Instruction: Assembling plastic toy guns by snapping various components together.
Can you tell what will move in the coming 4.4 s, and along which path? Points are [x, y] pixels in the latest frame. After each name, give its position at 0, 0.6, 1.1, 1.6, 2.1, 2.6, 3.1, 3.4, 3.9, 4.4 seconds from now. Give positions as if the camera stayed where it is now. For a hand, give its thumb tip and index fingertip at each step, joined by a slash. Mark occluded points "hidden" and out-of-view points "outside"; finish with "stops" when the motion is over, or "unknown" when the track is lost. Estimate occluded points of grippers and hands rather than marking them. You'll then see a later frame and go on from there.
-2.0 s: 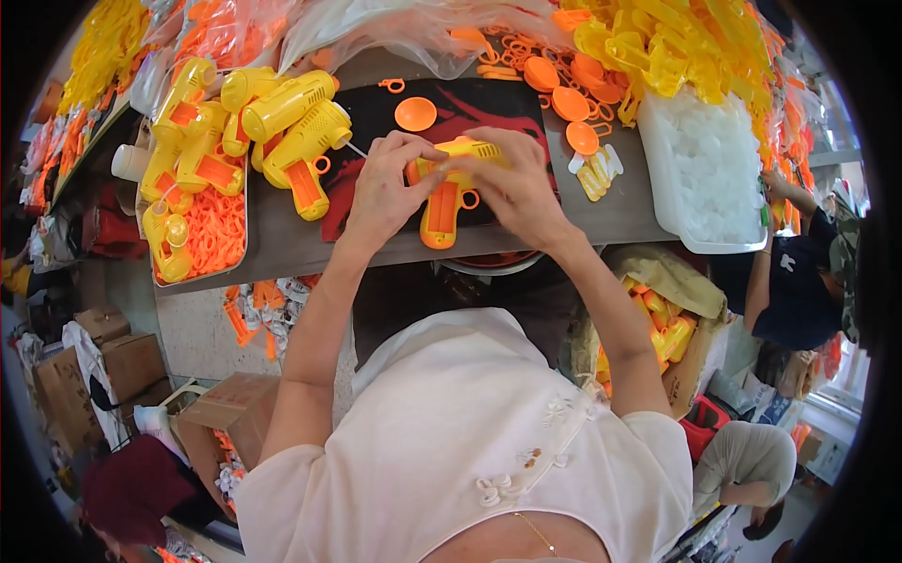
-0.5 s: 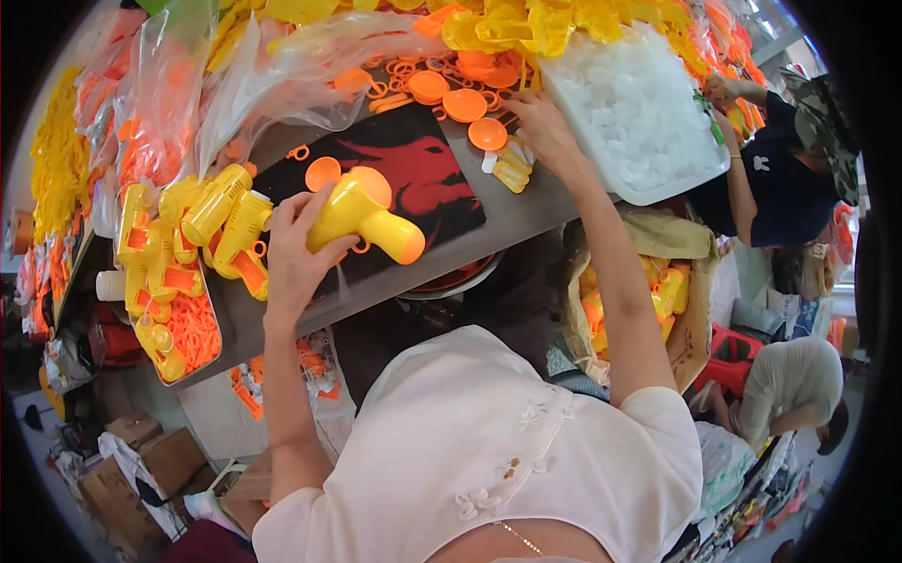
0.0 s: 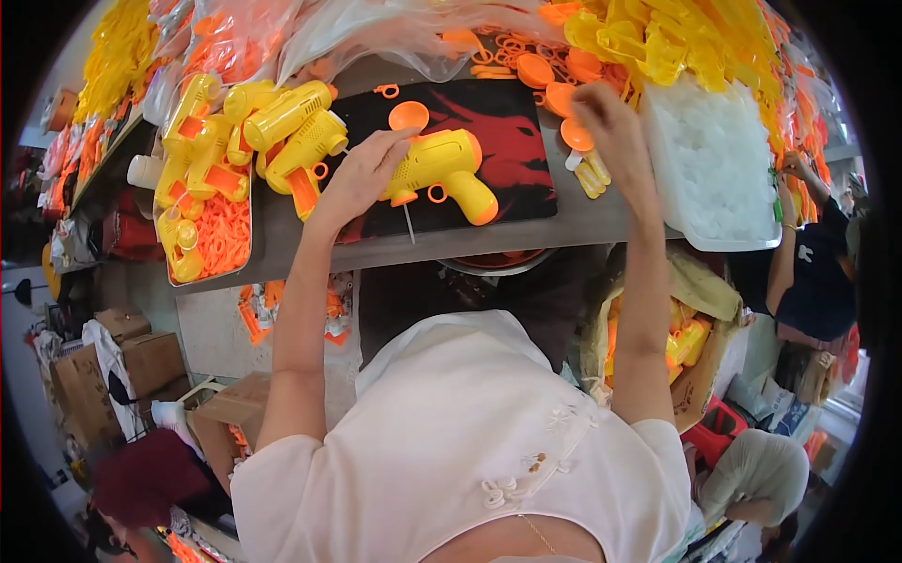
yellow toy gun: [437, 163] [436, 176] [442, 162] [457, 162] [422, 169] [448, 161] [448, 165] [445, 165] [445, 163] [458, 166]
orange plastic side strip: hidden [423, 141] [436, 156] [437, 155] [439, 153] [440, 152] [445, 152] [444, 152] [448, 156] hidden
small yellow label sticker: hidden hidden hidden [609, 161] [546, 170] [502, 149] [446, 153] [447, 155] [449, 157] hidden
left hand: [406, 147]/[412, 129] [419, 147]/[416, 137] [427, 160]/[417, 138] [464, 158]/[457, 125] [533, 157]/[537, 141] [428, 168]/[423, 147] [430, 167]/[424, 150] [434, 169]/[423, 154] [432, 172]/[426, 155] [427, 172]/[426, 156]
right hand: [572, 109]/[571, 99] [436, 147]/[437, 141] [608, 173]/[615, 170] [617, 175]/[621, 175] [562, 169]/[556, 170] [523, 145]/[528, 151] [468, 144]/[482, 147] [465, 147]/[480, 144] [465, 147]/[457, 127] [449, 165]/[452, 133]

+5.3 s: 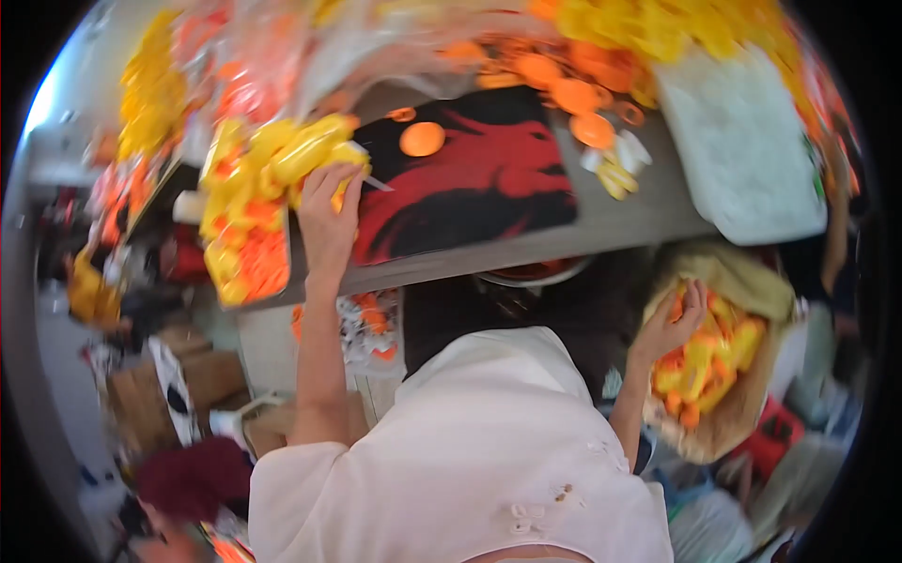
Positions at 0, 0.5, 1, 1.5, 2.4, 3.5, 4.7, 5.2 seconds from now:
yellow toy gun: [335, 172] [348, 196] [368, 185] [364, 186] [354, 199] [372, 208] [381, 196] [457, 167]
orange nozzle ring: hidden hidden hidden hidden hidden [466, 125] [504, 167] [486, 138]
left hand: [356, 183]/[353, 170] [361, 199]/[336, 174] [385, 180]/[363, 157] [366, 182]/[337, 152] [375, 201]/[337, 172] [390, 222]/[339, 175] [403, 224]/[367, 167] [479, 202]/[449, 135]
right hand: [670, 290]/[686, 283] [528, 214]/[523, 205] [547, 279]/[538, 273] [530, 246]/[537, 226] [525, 239]/[532, 220] [508, 109]/[512, 96] [517, 186]/[494, 151] [481, 174]/[459, 112]

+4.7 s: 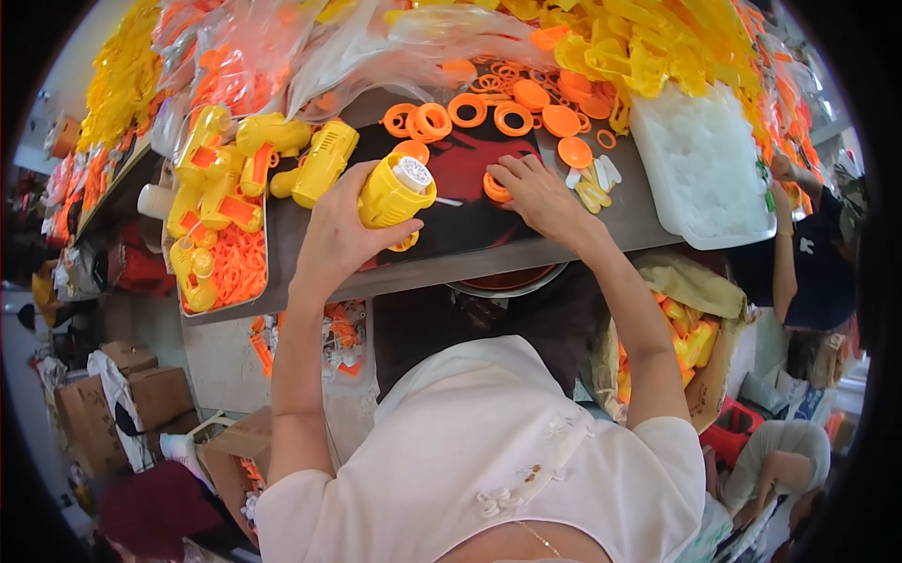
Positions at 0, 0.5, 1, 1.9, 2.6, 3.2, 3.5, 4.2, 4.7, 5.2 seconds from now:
yellow toy gun: [390, 197] [474, 178] [478, 172] [494, 237] [403, 237] [399, 188] [411, 157] [428, 142] [432, 156] [434, 182]
orange nozzle ring: [498, 186] [504, 155] [499, 152] hidden [381, 179] [356, 130] [363, 111] [387, 116] [370, 127] hidden
left hand: [415, 226]/[385, 166] [492, 212]/[471, 146] [495, 205]/[482, 141] [493, 260]/[517, 197] [362, 207]/[380, 184] [337, 158]/[394, 138] [367, 135]/[388, 116] [439, 151]/[393, 120] [397, 176]/[355, 133] [443, 214]/[414, 162]
right hand: [510, 204]/[493, 169] [502, 185]/[488, 126] [506, 160]/[492, 130] [495, 177]/[481, 182] [488, 97]/[490, 90] [477, 89]/[483, 81] [481, 84]/[487, 78] [457, 179]/[463, 147] [446, 203]/[468, 130] [572, 165]/[580, 148]

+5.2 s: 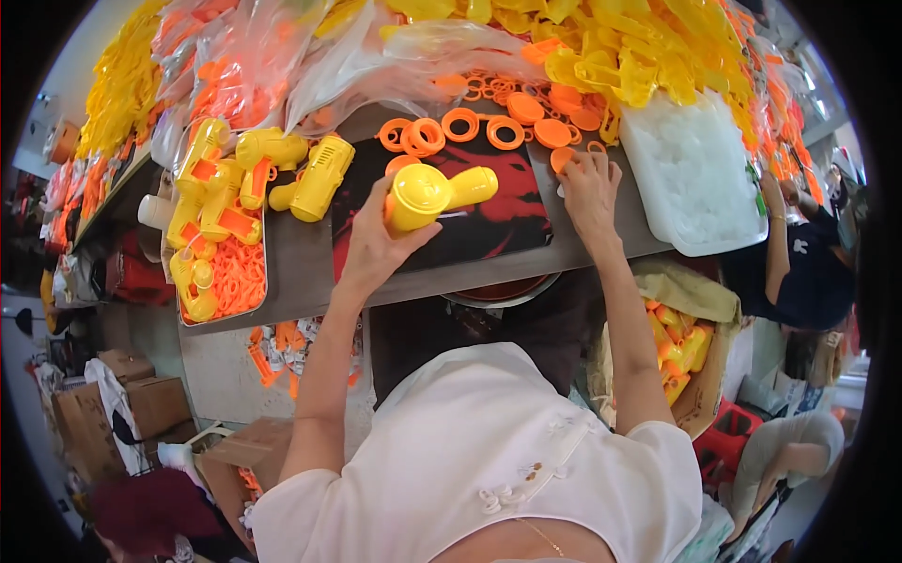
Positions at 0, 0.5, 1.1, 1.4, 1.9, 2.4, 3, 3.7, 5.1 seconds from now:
yellow toy gun: [427, 197] [448, 211] [463, 238] [468, 219] [469, 245] [421, 226] [367, 188] [428, 222] [407, 243]
orange round end cap: [564, 159] [465, 194] [487, 227] [487, 202] [453, 203] [421, 205] [353, 160] [429, 187] [425, 288]
orange handle cap: hidden hidden hidden hidden hidden hidden [473, 125] [521, 206] [491, 264]
thin orange ring: [596, 146] [596, 146] [596, 146] [596, 146] [596, 146] [596, 146] [596, 146] [596, 146] [555, 156]
left hand: [436, 228]/[407, 178] [467, 234]/[444, 180] [469, 261]/[479, 206] [473, 247]/[487, 185] [470, 268]/[478, 218] [434, 252]/[407, 190] [393, 198]/[337, 153] [437, 233]/[408, 165] [386, 211]/[392, 198]
right hand: [562, 177]/[569, 160] [473, 162]/[466, 167] [445, 168]/[440, 181] [477, 134]/[446, 162] [452, 193]/[452, 202] [508, 83]/[508, 82] [478, 114]/[480, 117] [500, 169]/[460, 155] [557, 165]/[563, 164]

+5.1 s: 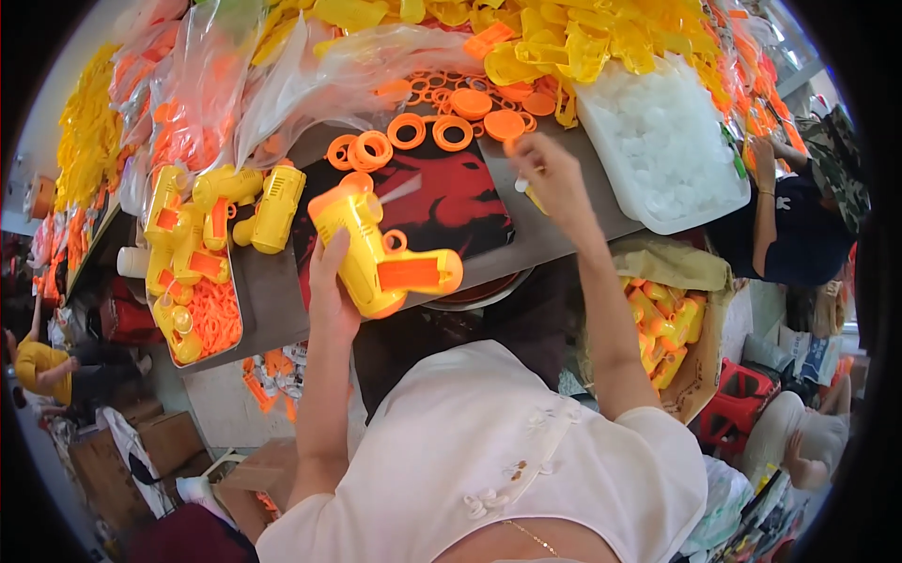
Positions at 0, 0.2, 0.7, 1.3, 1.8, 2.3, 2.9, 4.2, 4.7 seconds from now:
yellow toy gun: [366, 260] [393, 221] [377, 235] [386, 216] [391, 217] [382, 234] [402, 218] [414, 212] [415, 213]
orange nozzle ring: [335, 198] [374, 171] [362, 181] [368, 184] [394, 182] [418, 205] [444, 196] [455, 185] [457, 187]
orange round end cap: [386, 305] hidden hidden hidden hidden hidden hidden [369, 228] hidden
orange handle cap: [454, 270] [468, 252] [454, 269] [448, 276] [406, 304] [375, 306] [390, 288] [410, 287] [410, 287]
thin orange ring: [513, 146] [455, 183] [424, 207] [402, 210] [408, 224] [414, 237] [435, 226] [452, 220] [453, 221]
orange plastic side strip: hidden hidden hidden hidden hidden hidden [413, 162] [402, 212] [401, 214]
left hand: [340, 232]/[348, 216] [406, 209]/[371, 175] [385, 222]/[363, 184] [411, 209]/[349, 164] [423, 209]/[378, 155] [375, 260]/[359, 216] [395, 169]/[385, 143] [383, 218]/[380, 206] [399, 216]/[384, 195]
right hand: [516, 156]/[523, 153] [454, 201]/[462, 165] [433, 206]/[430, 194] [413, 197]/[415, 170] [439, 194]/[423, 194] [450, 97]/[442, 94] [414, 172]/[409, 160] [562, 183]/[563, 176] [564, 194]/[569, 197]

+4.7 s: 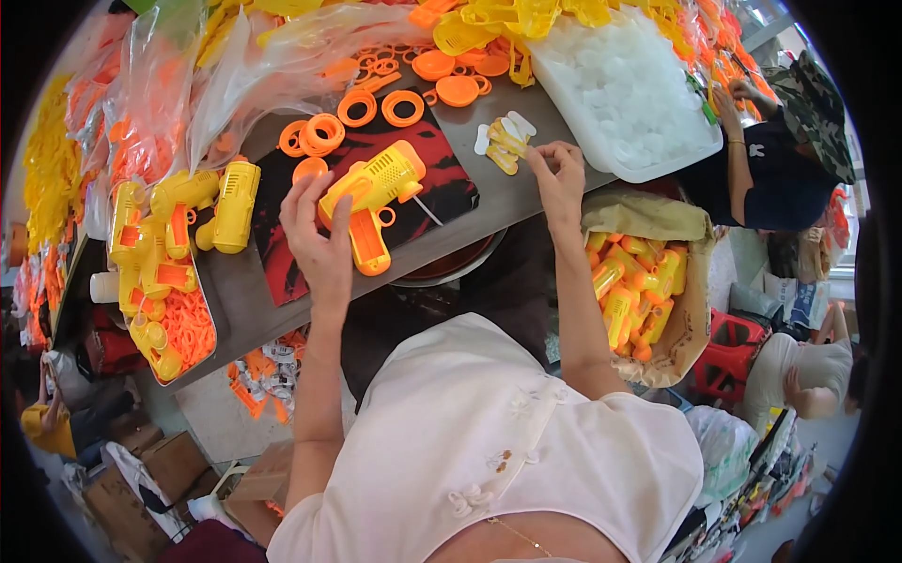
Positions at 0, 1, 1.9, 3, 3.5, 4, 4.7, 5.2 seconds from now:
yellow toy gun: [369, 190] [361, 190] [363, 197] [357, 195] [358, 199] [341, 199] [356, 204] [354, 205]
orange round end cap: hidden hidden hidden hidden [331, 217] [343, 165] [371, 185] [372, 184]
orange handle cap: [375, 267] [373, 269] [379, 269] [377, 271] [376, 274] [405, 220] [408, 237] [410, 236]
small yellow label sticker: [516, 148] [394, 234] [366, 189] [360, 195] [361, 201] hidden hidden hidden
left hand: [354, 195]/[336, 177] [391, 242]/[378, 239] [358, 208]/[344, 191] [356, 221]/[354, 201] [355, 223]/[354, 204] [341, 224]/[308, 178] [350, 230]/[331, 188] [352, 230]/[332, 188]
right hand: [525, 153]/[531, 156] [406, 220]/[416, 226] [382, 176]/[393, 165] [377, 176]/[370, 158] [380, 205]/[356, 165] [391, 137]/[380, 129] [364, 96]/[386, 63] [441, 78]/[444, 72]

